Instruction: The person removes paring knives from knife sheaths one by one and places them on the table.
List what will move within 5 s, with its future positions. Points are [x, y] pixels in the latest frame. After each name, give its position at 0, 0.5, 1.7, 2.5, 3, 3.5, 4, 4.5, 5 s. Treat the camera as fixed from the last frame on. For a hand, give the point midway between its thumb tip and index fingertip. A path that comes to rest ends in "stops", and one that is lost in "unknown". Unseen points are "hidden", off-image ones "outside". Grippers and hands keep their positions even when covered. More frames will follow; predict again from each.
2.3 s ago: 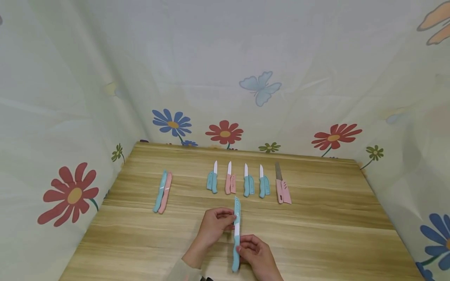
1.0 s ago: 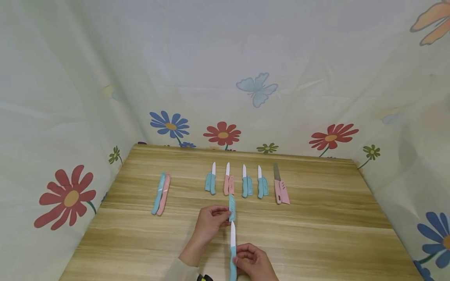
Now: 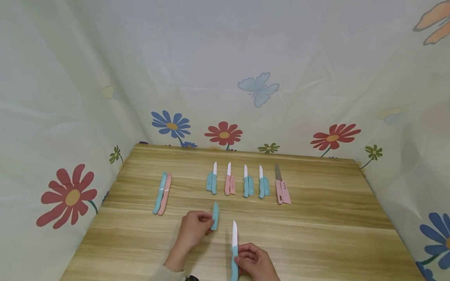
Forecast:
blue-handled paring knife: [235, 251] [234, 250] [231, 241] [220, 225] stops
blue knife sheath: [215, 216] [210, 222] [208, 228] [211, 231] stops
left hand: [218, 218] [212, 223] [212, 227] [214, 229] [214, 228] [215, 226] stops
right hand: [237, 251] [237, 251] [235, 240] [224, 222] stops

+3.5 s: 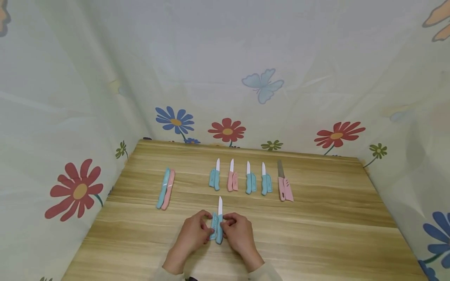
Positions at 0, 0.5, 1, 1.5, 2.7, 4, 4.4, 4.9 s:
pink-handled paring knife: [168, 190] [168, 190] [168, 190] [168, 190] [168, 190] [173, 193] [176, 196] [180, 199]
pink knife sheath: [172, 177] [172, 177] [172, 177] [172, 177] [172, 177] [173, 181] [176, 185] [180, 187]
left hand: [217, 222] [218, 221] [218, 221] [218, 221] [200, 206] [183, 204] [180, 202] [183, 203]
right hand: [226, 219] [225, 218] [226, 219] [226, 219] [215, 210] [184, 201] [185, 203] [192, 205]

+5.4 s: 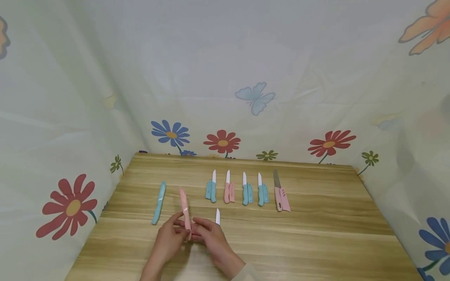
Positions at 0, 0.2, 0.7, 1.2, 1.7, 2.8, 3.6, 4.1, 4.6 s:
pink-handled paring knife: [186, 214] [192, 216] [203, 221] [213, 224] [226, 228] [238, 236] stops
pink knife sheath: [184, 198] [191, 199] [202, 204] [212, 207] [225, 209] [238, 217] stops
left hand: [191, 219] [198, 222] [209, 226] [218, 229] [229, 232] [242, 239] [243, 240] stops
right hand: [198, 220] [201, 221] [210, 225] [219, 228] [230, 232] [242, 241] stops

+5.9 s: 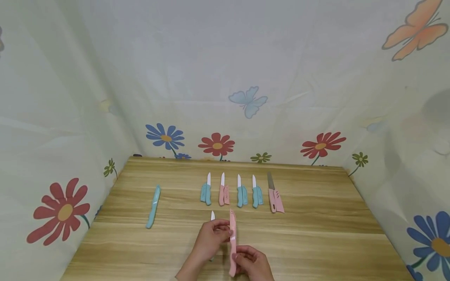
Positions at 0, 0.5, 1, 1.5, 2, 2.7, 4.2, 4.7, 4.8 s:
pink-handled paring knife: [233, 244] [233, 244] [233, 244] [233, 244] [234, 247] [233, 250] [232, 263] stops
right hand: [236, 249] [236, 249] [236, 250] [235, 250] [235, 252] [235, 259] [236, 269] stops

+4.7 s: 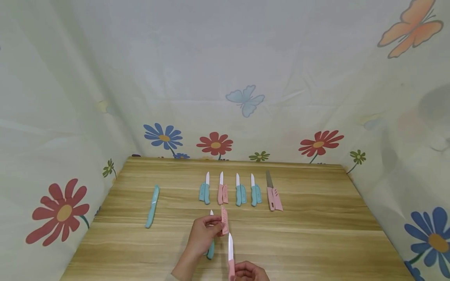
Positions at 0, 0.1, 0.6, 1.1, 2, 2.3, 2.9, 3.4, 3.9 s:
pink-handled paring knife: [231, 262] [231, 262] [234, 260] [237, 255] [237, 237] [234, 233] [232, 228] stops
pink knife sheath: [224, 221] [224, 221] [224, 222] [225, 229] [226, 232] stops
left hand: [227, 219] [227, 219] [226, 220] [227, 226] [228, 235] stops
right hand: [235, 269] [235, 268] [237, 267] [239, 260] [239, 238] [237, 234] [236, 229] stops

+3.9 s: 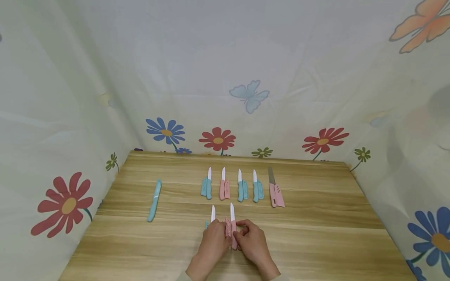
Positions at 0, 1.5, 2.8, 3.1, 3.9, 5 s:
blue paring knife in sheath: [155, 201] [155, 201] [155, 201] [155, 201] [155, 202] [171, 207]
left hand: [232, 232] [217, 224] [172, 212] [163, 209] [159, 208] [174, 212]
right hand: [238, 225] [239, 226] [181, 215] [171, 215] [166, 219] [182, 216]

